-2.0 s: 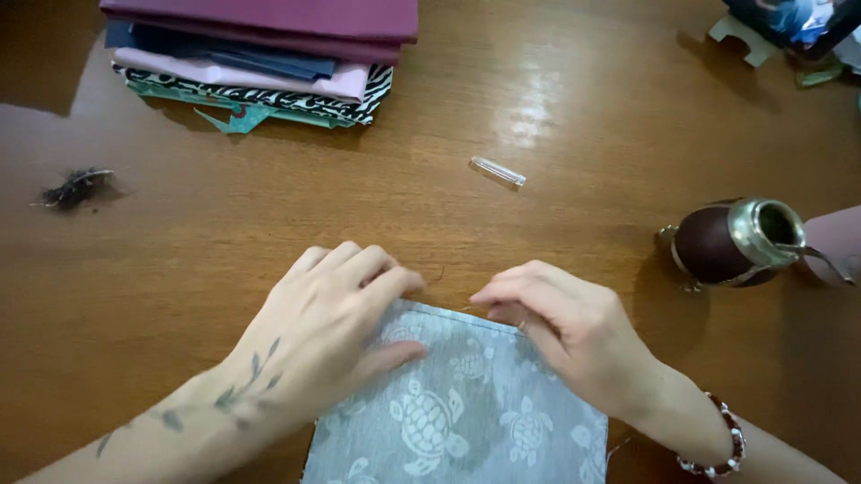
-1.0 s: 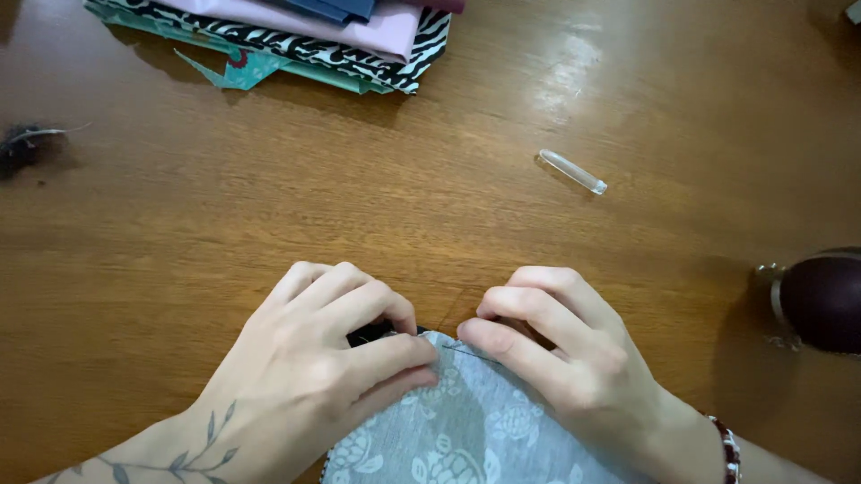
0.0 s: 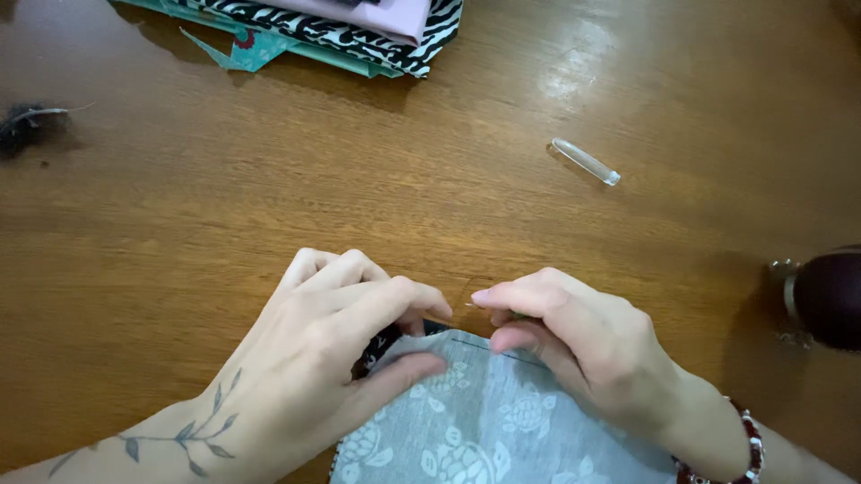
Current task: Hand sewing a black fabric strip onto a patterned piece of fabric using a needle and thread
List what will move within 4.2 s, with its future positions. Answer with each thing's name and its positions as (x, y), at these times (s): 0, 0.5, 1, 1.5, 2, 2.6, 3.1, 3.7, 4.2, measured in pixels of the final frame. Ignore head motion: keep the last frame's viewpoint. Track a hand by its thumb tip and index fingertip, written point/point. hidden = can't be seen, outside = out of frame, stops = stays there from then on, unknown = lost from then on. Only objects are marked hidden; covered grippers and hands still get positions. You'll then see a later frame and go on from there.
grey turtle-print fabric with black strip: (478, 417) (491, 416) (518, 426) (484, 420) (477, 419) stops
needle-like seam ripper with green handle: (474, 305) (498, 324) (487, 318) (480, 331) (463, 337) (472, 343) (463, 338) (469, 337) (467, 350)
left hand: (446, 368)/(442, 317) (445, 355)/(447, 347) (442, 398)/(422, 411) (436, 340)/(446, 336) (435, 336)/(433, 347) stops
right hand: (498, 344)/(485, 300) (522, 322)/(508, 317) (513, 316)/(496, 307) (510, 329)/(488, 322) (487, 323)/(475, 326) (494, 324)/(477, 330) (482, 316)/(472, 323) (490, 319)/(477, 325) (490, 328)/(477, 339)

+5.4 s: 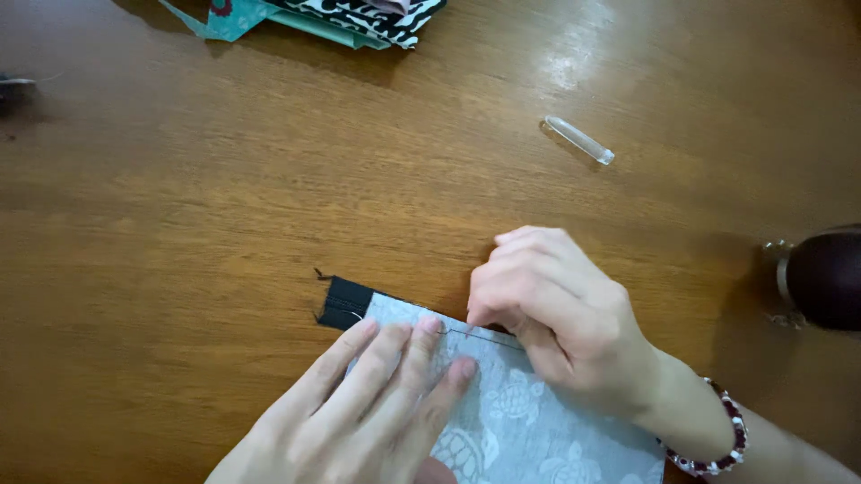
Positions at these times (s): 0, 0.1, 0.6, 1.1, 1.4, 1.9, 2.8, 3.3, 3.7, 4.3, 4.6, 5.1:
needle-like seam ripper with green handle: (470, 329) (469, 320) (461, 323) (465, 332) (485, 333) (467, 324) (472, 322) (476, 337) (470, 339) (487, 323) (479, 326) (482, 337)
right hand: (495, 302)/(479, 318) (510, 290)/(479, 313) (487, 295)/(467, 314) (502, 289)/(475, 324) (508, 290)/(494, 323) (496, 296)/(473, 308) (502, 286)/(479, 312) (507, 291)/(482, 330) (502, 292)/(478, 329) (529, 290)/(496, 315) (501, 285)/(486, 312) (514, 295)/(490, 330)

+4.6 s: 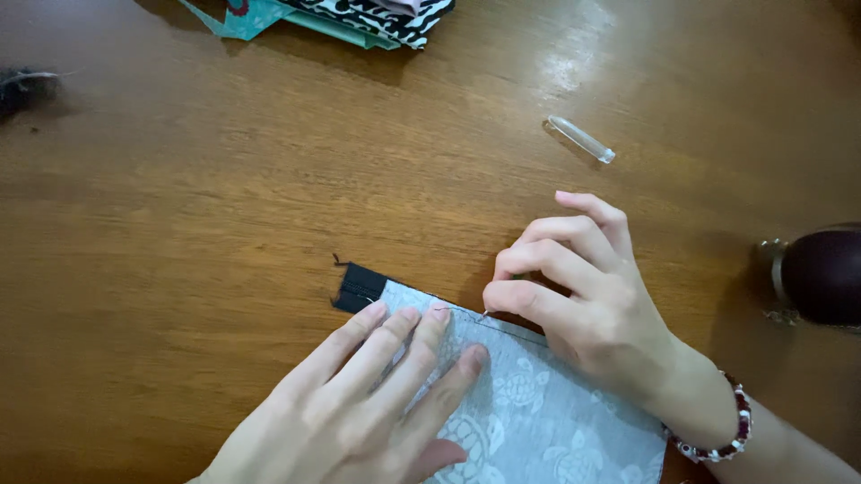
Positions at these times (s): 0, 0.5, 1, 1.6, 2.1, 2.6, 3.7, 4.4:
needle-like seam ripper with green handle: (484, 315) (487, 324) (494, 320) (489, 317) (494, 327) (508, 323) (509, 335) (501, 321)
right hand: (506, 275)/(491, 302) (519, 284)/(494, 319) (517, 285)/(499, 308) (510, 283)/(498, 307) (527, 288)/(500, 322) (541, 284)/(517, 312) (531, 295)/(515, 326) (533, 280)/(506, 309)

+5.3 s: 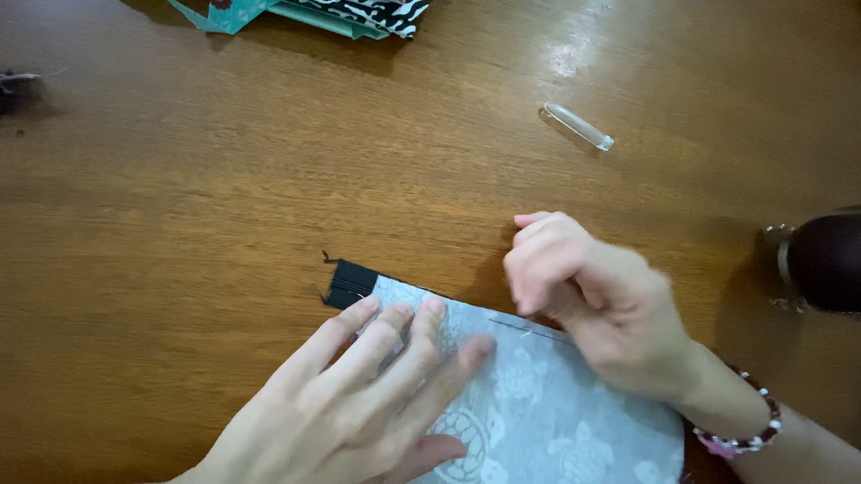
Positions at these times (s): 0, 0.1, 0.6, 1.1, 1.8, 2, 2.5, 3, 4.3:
grey turtle-print fabric with black strip: (500, 397) (499, 396) (502, 395) (502, 395) (501, 396) (502, 397) (509, 406) (518, 394) (524, 392)
needle-like seam ripper with green handle: (525, 323) (555, 303) (500, 309) (495, 318) (542, 295) (556, 287) (498, 312) (506, 316) (515, 320)
left hand: (474, 449)/(479, 340) (470, 450)/(479, 337) (477, 449)/(481, 338) (476, 450)/(483, 338) (476, 451)/(484, 337) (472, 450)/(482, 341) (491, 477)/(506, 332) outside/(509, 332) (519, 477)/(511, 333)
right hand: (536, 287)/(529, 311) (555, 271)/(553, 290) (516, 277)/(503, 300) (522, 271)/(502, 306) (537, 281)/(542, 302) (568, 258)/(568, 280) (522, 269)/(509, 299) (518, 275)/(513, 306) (548, 272)/(525, 311)

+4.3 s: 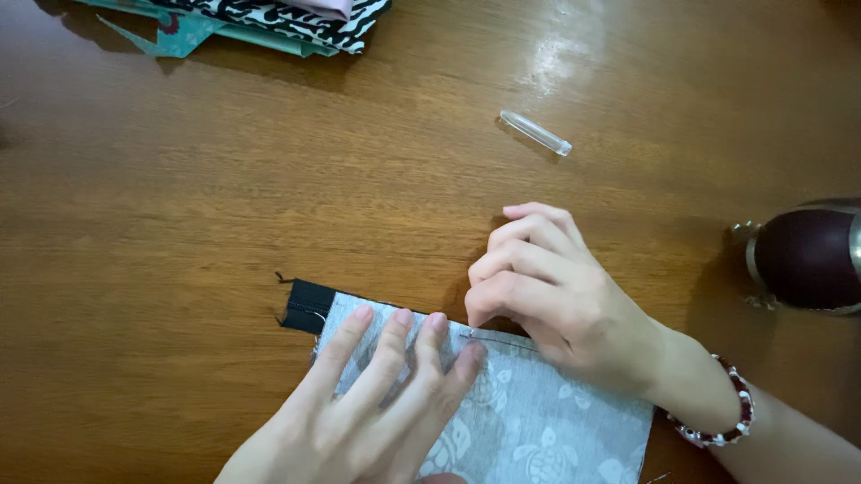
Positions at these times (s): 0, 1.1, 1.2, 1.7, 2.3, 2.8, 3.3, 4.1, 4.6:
needle-like seam ripper with green handle: (472, 331) (477, 313) (476, 313) (475, 319) (477, 345) (523, 303) (530, 301) (541, 299) (511, 328)
right hand: (502, 281)/(482, 321) (508, 267)/(489, 304) (508, 266)/(486, 304) (500, 276)/(485, 311) (498, 291)/(485, 333) (524, 271)/(528, 289) (466, 331)/(439, 298) (516, 253)/(518, 280) (487, 309)/(486, 320)

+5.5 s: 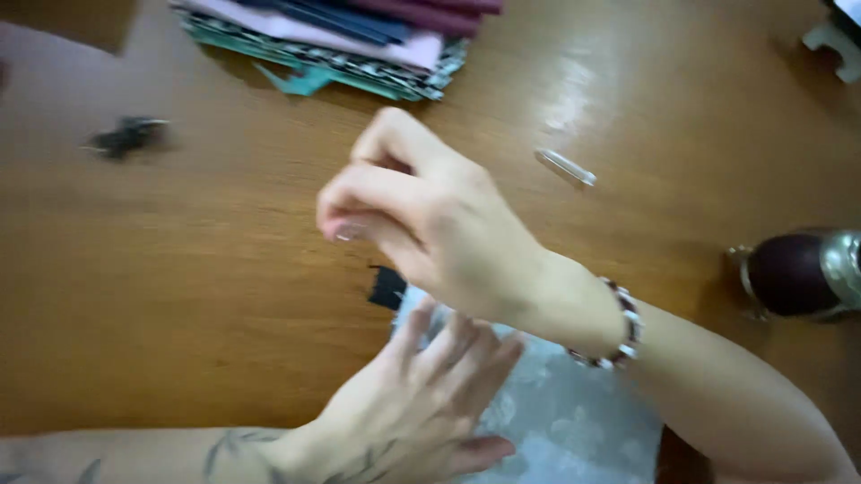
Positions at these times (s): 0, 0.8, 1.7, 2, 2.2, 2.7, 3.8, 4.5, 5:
grey turtle-print fabric with black strip: (525, 397) (516, 400) (516, 400) (516, 400) (516, 400) (519, 374) stops
needle-like seam ripper with green handle: (350, 234) (477, 204) (619, 248) (630, 228) (644, 234) (530, 298) (529, 301) (526, 306) (540, 309)
left hand: (511, 452)/(517, 332) (511, 437)/(491, 350) (510, 440)/(501, 355) (508, 440)/(499, 353) (508, 443)/(490, 355) (497, 363)/(515, 326) stops
right hand: (331, 213)/(332, 224) (430, 236)/(398, 203) (596, 221)/(594, 245) (595, 220)/(593, 239) (616, 228)/(598, 215) (561, 286)/(535, 293) (548, 274)/(539, 293) (550, 283)/(529, 300) (560, 278)/(544, 301)

